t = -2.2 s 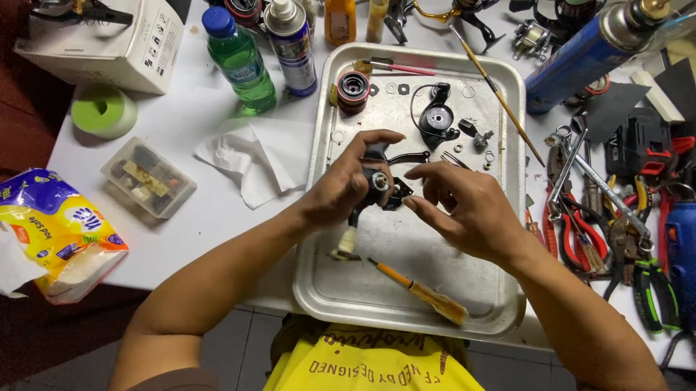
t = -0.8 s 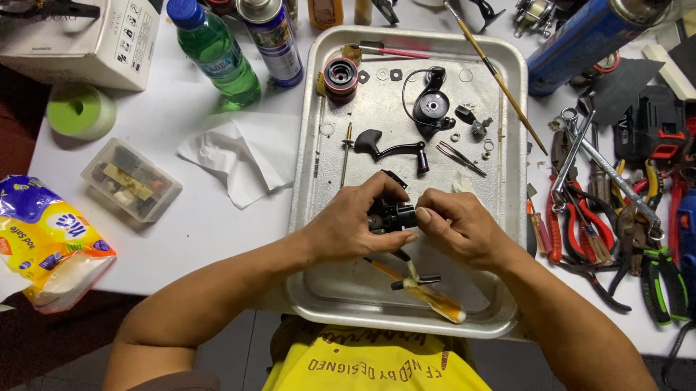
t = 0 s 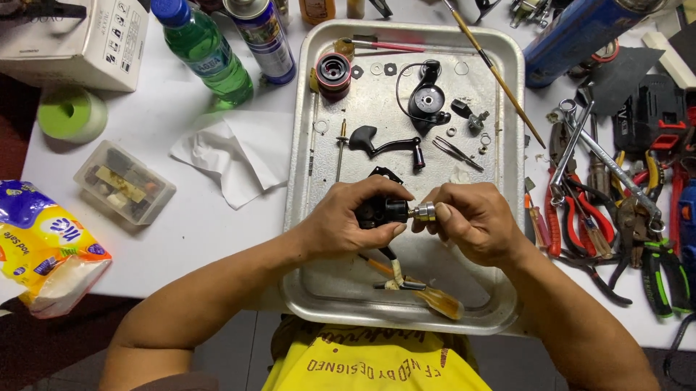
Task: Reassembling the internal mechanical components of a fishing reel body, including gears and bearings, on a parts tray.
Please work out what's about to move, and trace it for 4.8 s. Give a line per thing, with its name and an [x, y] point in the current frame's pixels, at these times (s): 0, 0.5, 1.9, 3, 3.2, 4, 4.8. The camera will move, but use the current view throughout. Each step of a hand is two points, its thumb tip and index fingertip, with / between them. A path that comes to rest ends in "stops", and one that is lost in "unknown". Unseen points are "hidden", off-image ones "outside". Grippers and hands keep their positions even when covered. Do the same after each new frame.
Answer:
black fishing reel body: [377, 213] [379, 211] [381, 229] [375, 238] stops
brass pinion gear shaft with steel sleeve: [421, 213] [437, 199] [420, 212] [401, 197] [403, 194] [397, 198] [395, 202]
small steel ball bearing: [431, 212] [449, 197] [427, 212] [407, 196] [406, 193] [403, 196] [404, 200]
silver cylindrical roller clutch bearing: [424, 213] [441, 198] [422, 212] [401, 197] [400, 195] hidden [395, 202]
left hand: [402, 227]/[409, 197] [395, 236]/[403, 192] [403, 243]/[395, 198] [394, 204]/[400, 195] [392, 201]/[400, 195] [393, 205]/[402, 188] [391, 213]/[395, 193]
right hand: [433, 203]/[434, 230] [459, 190]/[451, 213] [432, 216]/[429, 213] [413, 193]/[415, 197] [407, 203]/[405, 179] [397, 201]/[393, 186] [407, 206]/[400, 190]

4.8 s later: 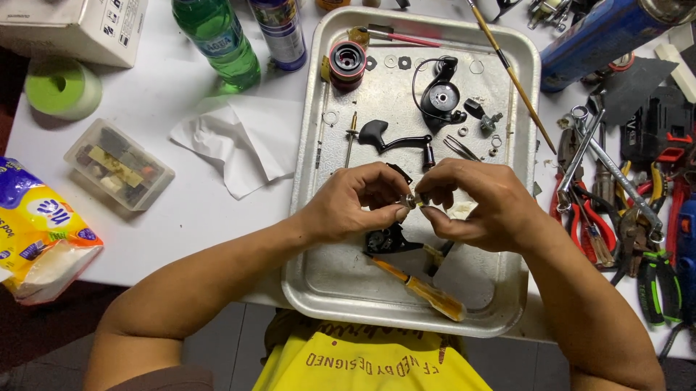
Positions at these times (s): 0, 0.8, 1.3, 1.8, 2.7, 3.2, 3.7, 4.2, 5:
brass pinion gear shaft with steel sleeve: [410, 201] [406, 195] [404, 194] [404, 191] [406, 197] [408, 198] [409, 199] [411, 200] [403, 179]
small steel ball bearing: [421, 200] [444, 192] [451, 195] [439, 177] hidden hidden hidden hidden [432, 187]
silver cylindrical roller clutch bearing: [410, 201] [402, 196] [400, 194] [400, 191] [405, 197] [406, 198] [407, 200] [407, 200] [397, 180]
left hand: [406, 212]/[410, 192] [398, 209]/[404, 183] [395, 208]/[401, 182] [396, 203]/[401, 178] [402, 206]/[408, 184] [403, 206]/[410, 187] [405, 209]/[409, 189] [405, 208]/[410, 188] [395, 191]/[396, 171]
right hand: [423, 205]/[417, 189] [456, 201]/[442, 182] [464, 202]/[446, 183] [439, 190]/[435, 167] [418, 203]/[412, 189] [418, 202]/[414, 191] [419, 204]/[413, 195] [426, 199]/[422, 195] [440, 191]/[440, 186]

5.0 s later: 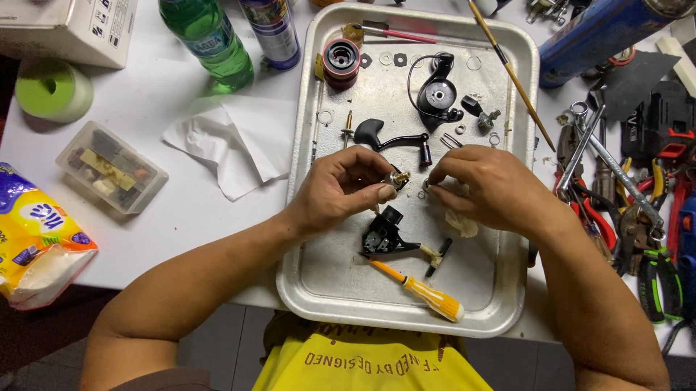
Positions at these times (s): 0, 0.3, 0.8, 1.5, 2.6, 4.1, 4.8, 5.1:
brass pinion gear shaft with steel sleeve: [398, 179] [394, 168] [405, 184] [404, 179] [398, 186] [349, 212] [359, 206] [363, 203]
silver cylindrical roller clutch bearing: [393, 180] [391, 170] [402, 185] [403, 179] [405, 186] [455, 212] [470, 164] [474, 138]
left hand: [390, 191]/[391, 171] [384, 174]/[389, 163] [398, 188]/[400, 176] [394, 184]/[404, 172] [393, 191]/[394, 173] [339, 214]/[353, 207] [346, 212]/[349, 196] [423, 241]/[452, 213]
right hand: [437, 191]/[436, 186] [428, 178]/[424, 168] [418, 180]/[413, 174] [418, 173]/[412, 167] [409, 196]/[410, 178] [470, 219]/[460, 193] [480, 172]/[476, 148] [477, 143]/[476, 125]

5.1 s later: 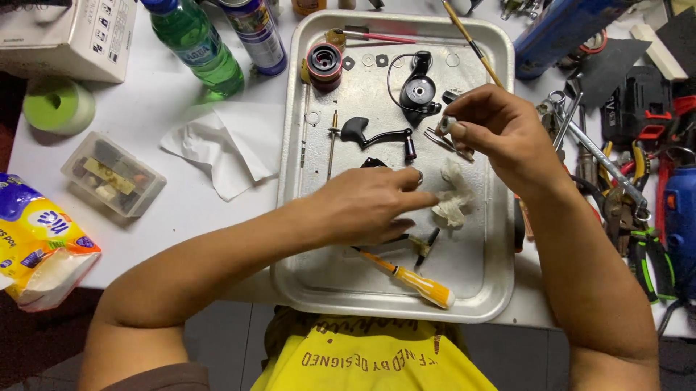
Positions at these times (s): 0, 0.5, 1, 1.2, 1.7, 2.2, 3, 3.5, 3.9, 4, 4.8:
brass pinion gear shaft with steel sleeve: [344, 190] [350, 184] [350, 184] [350, 184] [350, 184] [354, 185] [359, 187] [372, 180] [403, 191] [407, 194] [409, 201]
silver cylindrical roller clutch bearing: [447, 125] [469, 112] [450, 161] [436, 178] [433, 180] [433, 180] [433, 180] hidden hidden hidden hidden
small crumpled stained tissue: [452, 202] [403, 163] [356, 126] [322, 133] [307, 122] [407, 157] [461, 186] hidden hidden hidden hidden
left hand: [409, 228]/[435, 200] [462, 193]/[464, 196] [359, 135]/[352, 130] [331, 138]/[325, 128] [326, 120]/[325, 118] [385, 156]/[392, 147] [351, 187]/[349, 174] [359, 186]/[354, 175] [394, 196]/[384, 182] [398, 200]/[386, 186] [398, 209]/[390, 197]
right hand: [451, 129]/[450, 113] [471, 116]/[473, 99] [451, 168]/[445, 157] [438, 190]/[436, 173] [429, 166]/[436, 141] [390, 168]/[402, 145] [436, 196]/[444, 141] [378, 203]/[379, 169] [405, 207]/[401, 182] [408, 209]/[405, 186] [409, 215]/[409, 191]

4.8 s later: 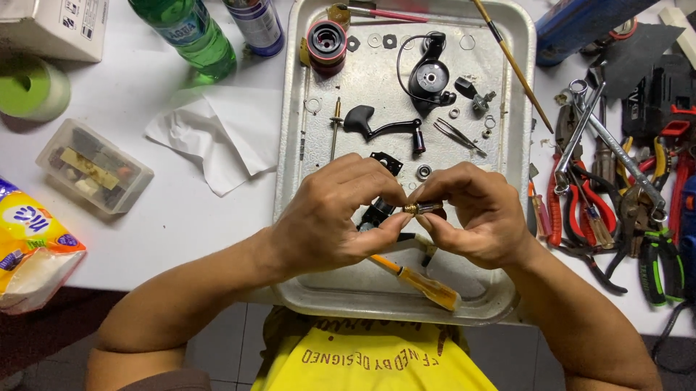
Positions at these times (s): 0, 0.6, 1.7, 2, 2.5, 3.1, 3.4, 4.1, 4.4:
brass pinion gear shaft with steel sleeve: [422, 207] [429, 205] [422, 193] [423, 192] [426, 195] [427, 198] [424, 197] [422, 200] [422, 203]
left hand: [410, 217]/[402, 204] [412, 217]/[405, 205] [408, 204]/[403, 189] [412, 199]/[403, 188] [411, 202]/[404, 192] stops
right hand: [421, 221]/[421, 195] [422, 221]/[422, 200] [423, 211]/[432, 178] [418, 205]/[435, 208] [416, 218]/[429, 210] [417, 215]/[440, 216] [428, 210]/[436, 200] [428, 209]/[425, 198] [426, 214]/[427, 201]

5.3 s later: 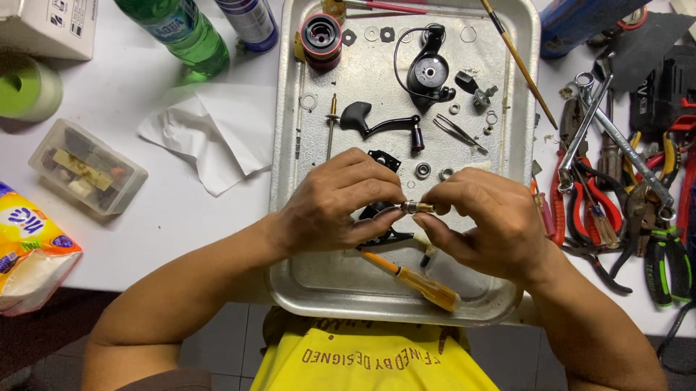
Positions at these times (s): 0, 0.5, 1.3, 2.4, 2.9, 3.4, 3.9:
small crumpled stained tissue: hidden hidden hidden hidden hidden [470, 175] [444, 170]
left hand: [406, 209]/[402, 198] [401, 208]/[397, 193] [397, 205]/[393, 191] [397, 205]/[397, 185] [364, 134]/[361, 112] [365, 139]/[364, 118] [405, 209]/[416, 151]
right hand: [414, 216]/[430, 203] [418, 210]/[425, 195] [421, 207]/[419, 196] [422, 205]/[423, 194] [437, 201]/[433, 195] [475, 196]/[486, 150] [468, 175]/[470, 159]

